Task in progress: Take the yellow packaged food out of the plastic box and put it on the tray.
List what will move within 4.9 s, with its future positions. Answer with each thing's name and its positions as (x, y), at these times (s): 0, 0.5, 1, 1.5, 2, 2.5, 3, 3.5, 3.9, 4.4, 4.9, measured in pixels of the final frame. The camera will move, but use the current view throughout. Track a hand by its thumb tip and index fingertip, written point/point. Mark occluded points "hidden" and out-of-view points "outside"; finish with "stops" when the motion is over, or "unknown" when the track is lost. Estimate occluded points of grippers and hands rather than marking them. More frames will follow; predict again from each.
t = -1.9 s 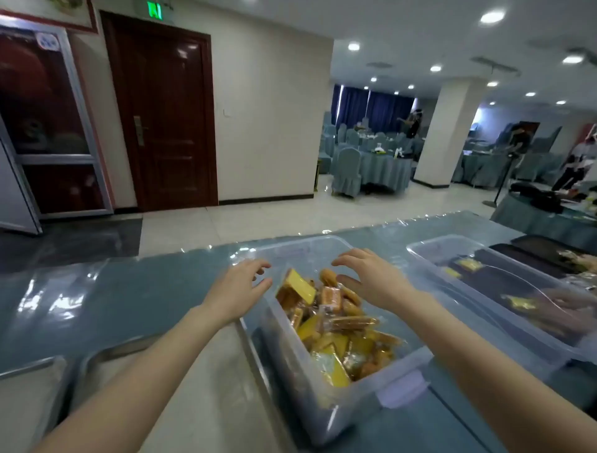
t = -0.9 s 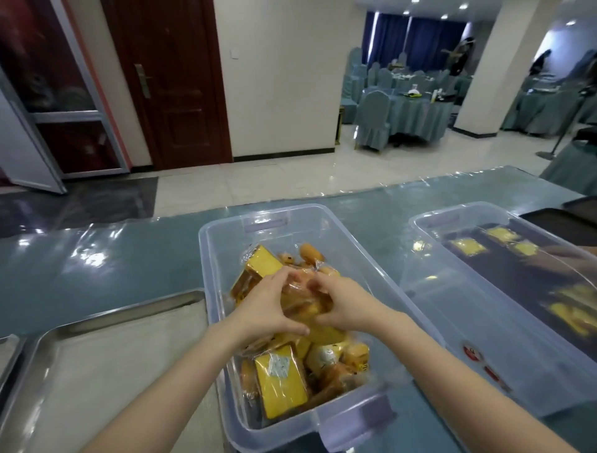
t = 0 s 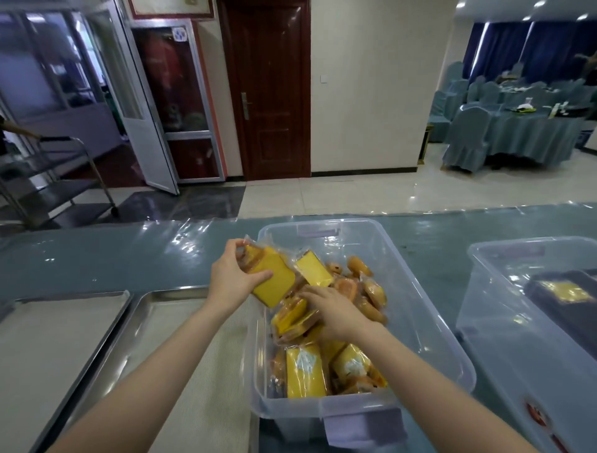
bunch of yellow packaged cake slices: (268, 274) (262, 271) (284, 282) (173, 272) (175, 324) (176, 346) stops
bunch of yellow packaged cake slices: (306, 372) (306, 372) (306, 372) (306, 372) (306, 372) (306, 372) (306, 372) (312, 374) (321, 329) (309, 320) (289, 267)
left hand: (274, 271)/(249, 241) (265, 265)/(235, 246) (256, 246)/(251, 242) (157, 267)/(142, 257) (160, 324)/(151, 317) (155, 316)/(149, 304) (258, 277)/(260, 273) (317, 304)/(319, 291) (327, 330)/(322, 295) (316, 312)/(303, 292) (263, 235)/(279, 246)
right hand: (311, 335)/(298, 288) (305, 321)/(291, 308) (287, 277)/(288, 251) (175, 255)/(207, 221) (176, 326)/(187, 313) (182, 310)/(200, 297) (293, 297)/(295, 289) (318, 370)/(322, 334) (336, 330)/(336, 292) (356, 346)/(352, 331) (292, 259)/(300, 231)

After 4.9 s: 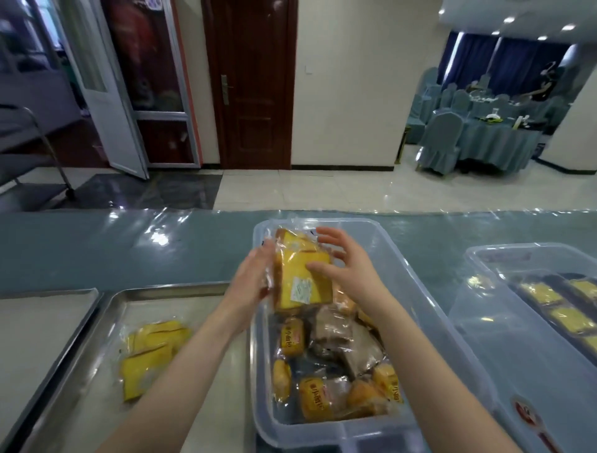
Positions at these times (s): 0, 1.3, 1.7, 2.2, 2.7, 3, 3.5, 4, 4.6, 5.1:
bunch of yellow packaged cake slices: (301, 273) (145, 393) stops
yellow packaged cake slice: (310, 271) (310, 271) (311, 270) (313, 281) (310, 273) (306, 275) (309, 284) (314, 302) (321, 262) (295, 225)
brown packaged bread slice: (331, 327) (331, 327) (331, 327) (331, 327) (331, 327) (331, 327) (331, 327) (318, 345) (345, 276) (336, 230)
left hand: (279, 237)/(290, 248) (209, 292)/(209, 286) (328, 292)/(326, 278) (321, 284)/(302, 244) (299, 274)/(297, 220) (294, 274)/(289, 221) (303, 275)/(294, 234) (310, 295)/(308, 273) (322, 262)/(314, 239) (293, 218)/(311, 231)
right hand: (306, 264)/(314, 232) (242, 297)/(238, 285) (346, 305)/(357, 275) (338, 334)/(334, 304) (327, 317)/(336, 298) (335, 342)/(340, 310) (332, 346)/(343, 297) (331, 363)/(325, 333) (353, 298)/(350, 266) (330, 258)/(333, 230)

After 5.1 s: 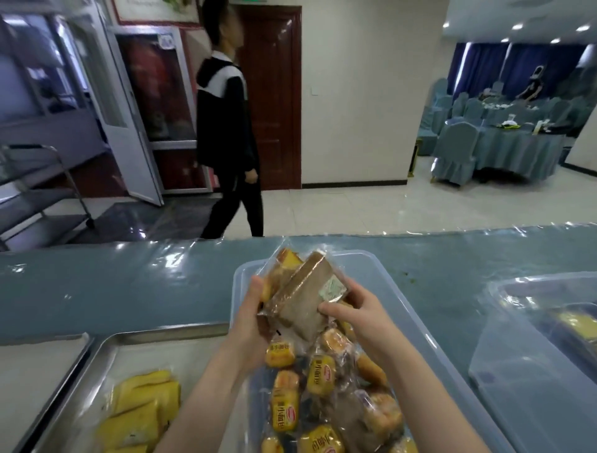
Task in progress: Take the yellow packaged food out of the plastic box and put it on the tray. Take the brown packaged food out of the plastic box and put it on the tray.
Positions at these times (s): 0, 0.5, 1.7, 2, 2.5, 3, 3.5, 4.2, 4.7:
yellow packaged cake slice: (282, 268) (104, 336) outside stops
brown packaged bread slice: (308, 294) (92, 381) outside stops
bunch of brown packaged bread slices: (354, 416) (354, 416) (354, 416) (354, 416) (354, 416) (341, 414) (337, 401) (344, 420) (339, 416)
left hand: (267, 271)/(296, 278) (91, 370)/(101, 340) (168, 399)/(165, 398) (302, 346)/(306, 345) (329, 390)/(329, 363) (330, 367)/(309, 351) (302, 358)/(299, 346) (295, 353)/(302, 349) (298, 345)/(305, 335)
right hand: (317, 311)/(321, 275) (130, 372)/(191, 308) (207, 383)/(206, 369) (339, 379)/(341, 378) (344, 417)/(333, 365) (337, 426)/(329, 383) (325, 379)/(325, 345) (331, 412)/(313, 361) (327, 417)/(305, 354)

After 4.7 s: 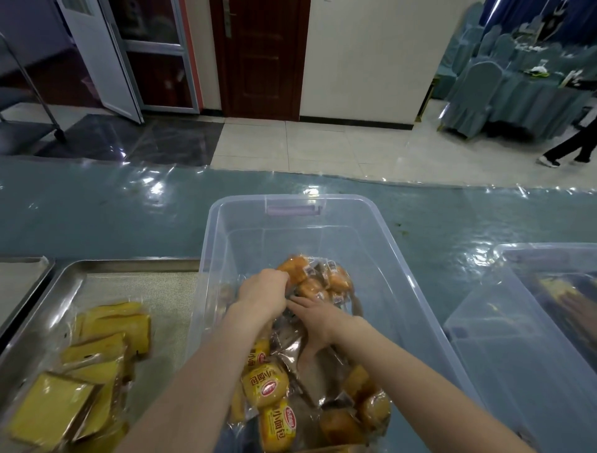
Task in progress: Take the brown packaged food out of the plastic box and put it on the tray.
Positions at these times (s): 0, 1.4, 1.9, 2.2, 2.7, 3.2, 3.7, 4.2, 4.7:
bunch of brown packaged bread slices: (312, 360) (249, 289) outside outside outside stops
round buns in yellow-label wrappers: hidden hidden hidden hidden hidden hidden hidden (277, 294) (273, 277)
left hand: (278, 292)/(286, 283) (252, 341)/(219, 265) outside outside outside/(46, 441) (291, 322)/(302, 311) (308, 320)/(310, 281) (283, 274)/(275, 243) (308, 325)/(310, 264)
right hand: (301, 362)/(285, 300) (236, 343)/(245, 242) outside outside outside (293, 379)/(293, 339) (315, 297)/(311, 284) (327, 312)/(316, 283) (300, 321)/(304, 273)

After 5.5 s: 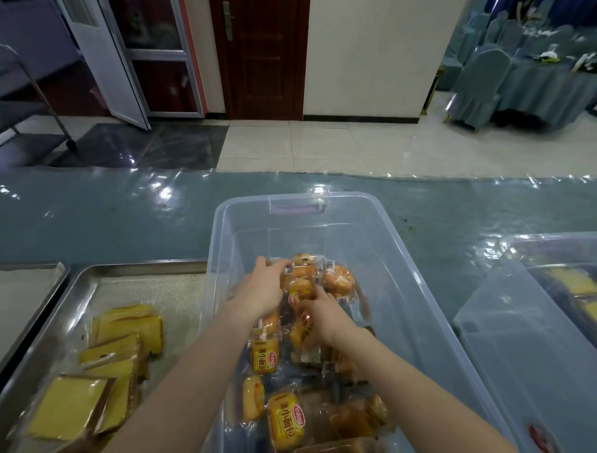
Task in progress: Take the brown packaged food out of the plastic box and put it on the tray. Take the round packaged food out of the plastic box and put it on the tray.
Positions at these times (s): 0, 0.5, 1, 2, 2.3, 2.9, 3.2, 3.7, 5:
round buns in yellow-label wrappers: (278, 277) (277, 280) (271, 265) (48, 334) outside outside outside outside outside
bunch of round packaged buns: (303, 291) (304, 279) (303, 280) (113, 333) outside outside outside outside outside
left hand: (272, 283)/(287, 254) (294, 284)/(276, 250) (291, 275)/(267, 241) (131, 297)/(83, 240) outside outside outside outside outside
right hand: (304, 338)/(295, 300) (299, 310)/(299, 253) (295, 315)/(293, 270) (187, 322)/(183, 251) outside outside outside outside outside

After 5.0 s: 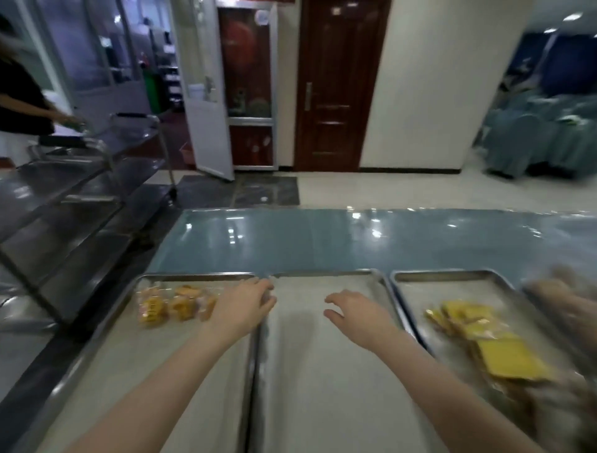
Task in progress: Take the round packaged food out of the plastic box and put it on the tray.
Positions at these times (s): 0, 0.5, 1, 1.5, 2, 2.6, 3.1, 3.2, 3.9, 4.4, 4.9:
left hand: (276, 292)/(274, 281) outside outside outside outside outside outside outside outside outside outside
right hand: (325, 307)/(325, 294) outside outside outside outside outside outside outside outside outside outside

